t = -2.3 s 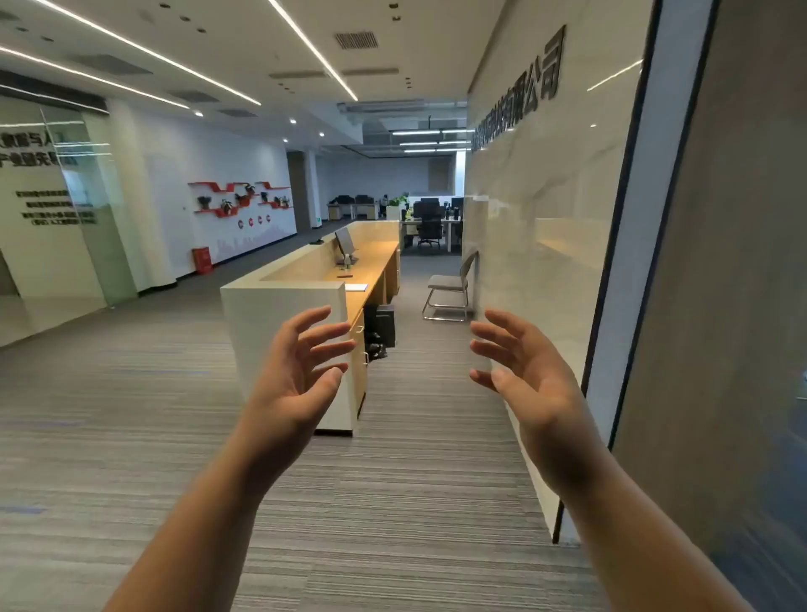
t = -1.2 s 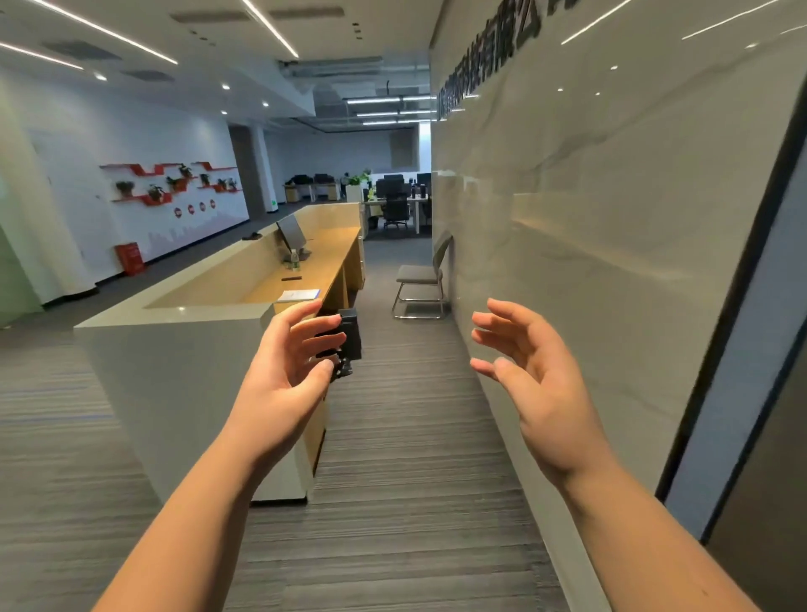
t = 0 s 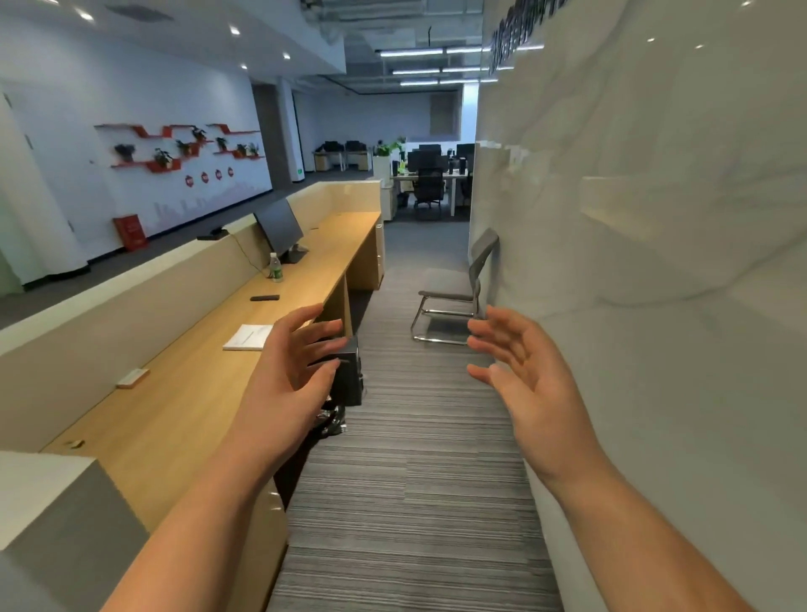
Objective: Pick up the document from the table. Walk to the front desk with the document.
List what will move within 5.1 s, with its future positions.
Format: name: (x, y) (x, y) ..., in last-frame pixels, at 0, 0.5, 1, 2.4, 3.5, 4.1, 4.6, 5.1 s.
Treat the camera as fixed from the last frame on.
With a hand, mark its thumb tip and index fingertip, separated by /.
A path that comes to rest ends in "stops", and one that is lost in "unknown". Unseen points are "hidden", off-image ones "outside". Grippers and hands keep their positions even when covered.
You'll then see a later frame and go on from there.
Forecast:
stack of white brochures with blue stripe: (250, 337) (250, 337) (250, 337) (260, 328) (270, 319) (259, 312) (273, 329) (240, 308)
left hand: (335, 363)/(324, 304) (359, 269)/(351, 241) (298, 271)/(291, 254) (274, 333)/(270, 334) (268, 334)/(260, 342) (259, 320)/(259, 314) (261, 335)/(255, 329) (248, 320)/(241, 318)
right hand: (491, 362)/(485, 310) (435, 250)/(429, 226) (354, 242)/(345, 227) (279, 324)/(283, 325) (294, 313)/(291, 315) (276, 316)/(270, 321) (276, 325)/(270, 322) (263, 301)/(256, 301)

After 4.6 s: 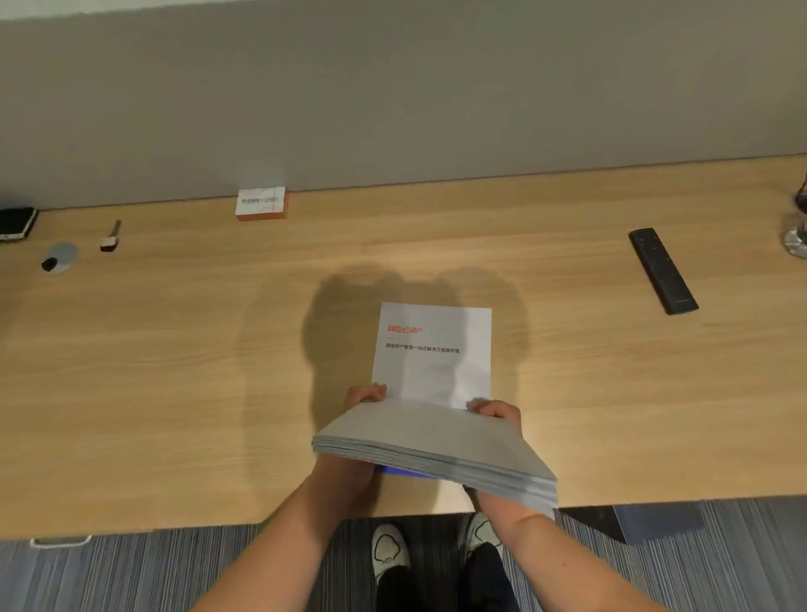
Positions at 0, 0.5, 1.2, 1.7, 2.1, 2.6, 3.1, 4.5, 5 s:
stack of white brochures with blue stripe: (435, 448) (427, 327) (601, 453) hidden hidden hidden hidden outside outside
left hand: (390, 427)/(396, 403) (361, 402)/(370, 366) outside/(329, 601) unknown
right hand: (478, 432)/(471, 416) (498, 391)/(481, 370) unknown

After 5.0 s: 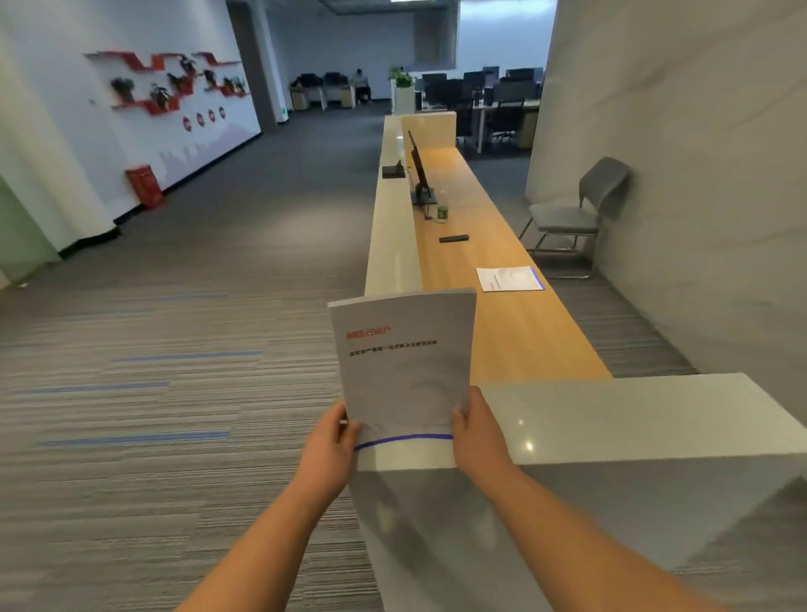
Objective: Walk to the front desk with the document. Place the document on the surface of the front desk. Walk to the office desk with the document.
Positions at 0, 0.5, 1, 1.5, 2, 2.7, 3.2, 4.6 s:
stack of white brochures with blue stripe: (403, 366) (397, 412) (399, 415) (466, 408) hidden hidden hidden hidden
left hand: (360, 418)/(370, 401) (354, 438)/(362, 431) (350, 447)/(359, 453) (561, 361)/(590, 331) outside outside (676, 223)/(678, 205) (526, 278)/(529, 275)
right hand: (457, 407)/(449, 399) (454, 430)/(450, 426) (451, 435)/(453, 433) (767, 405)/(761, 371) outside outside (746, 202)/(742, 183) (514, 260)/(507, 267)

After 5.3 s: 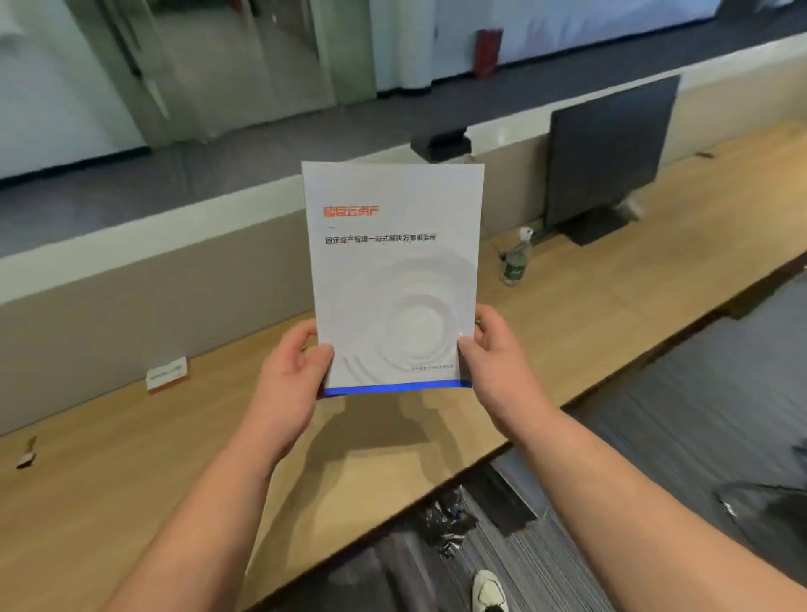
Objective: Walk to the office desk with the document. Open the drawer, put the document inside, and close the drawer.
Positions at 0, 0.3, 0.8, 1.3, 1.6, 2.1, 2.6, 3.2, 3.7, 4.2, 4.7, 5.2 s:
single white brochure with blue stripe: (395, 278) (715, 132) outside outside outside outside outside outside outside outside outside outside
left hand: (329, 351)/(345, 332) (595, 213)/(649, 189) outside outside outside outside outside outside outside outside outside outside
right hand: (460, 343)/(445, 317) outside outside outside outside outside outside outside outside outside outside outside

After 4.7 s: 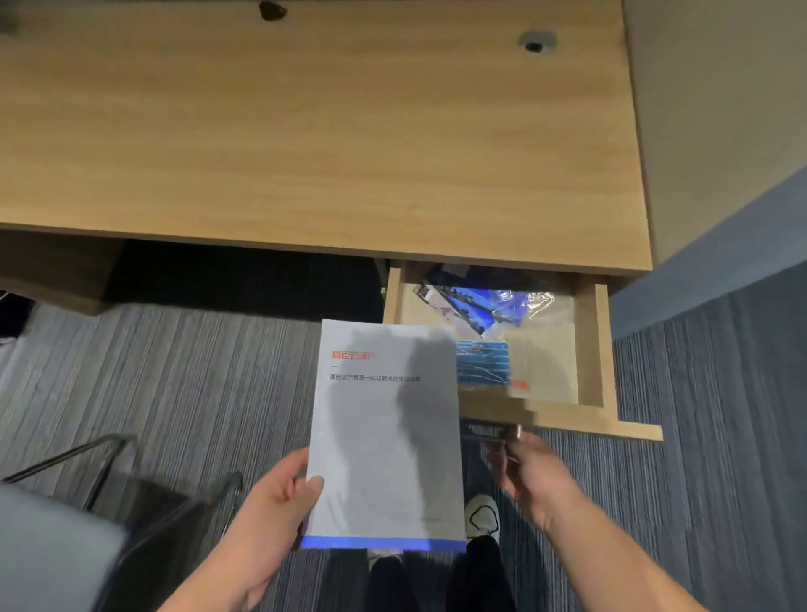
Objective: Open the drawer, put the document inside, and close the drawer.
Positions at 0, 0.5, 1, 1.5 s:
single white brochure with blue stripe: (386, 435) (488, 386) (482, 331) (482, 331)
wooden drawer with metal handle: (504, 353) (584, 365) (584, 365) (503, 329)
left hand: (316, 484)/(339, 461) (436, 407)/(448, 428) (410, 372)/(424, 367) (375, 320)/(424, 340)
right hand: (510, 437)/(495, 438) (555, 447)/(545, 464) (565, 411)/(555, 400) (592, 351)/(550, 353)

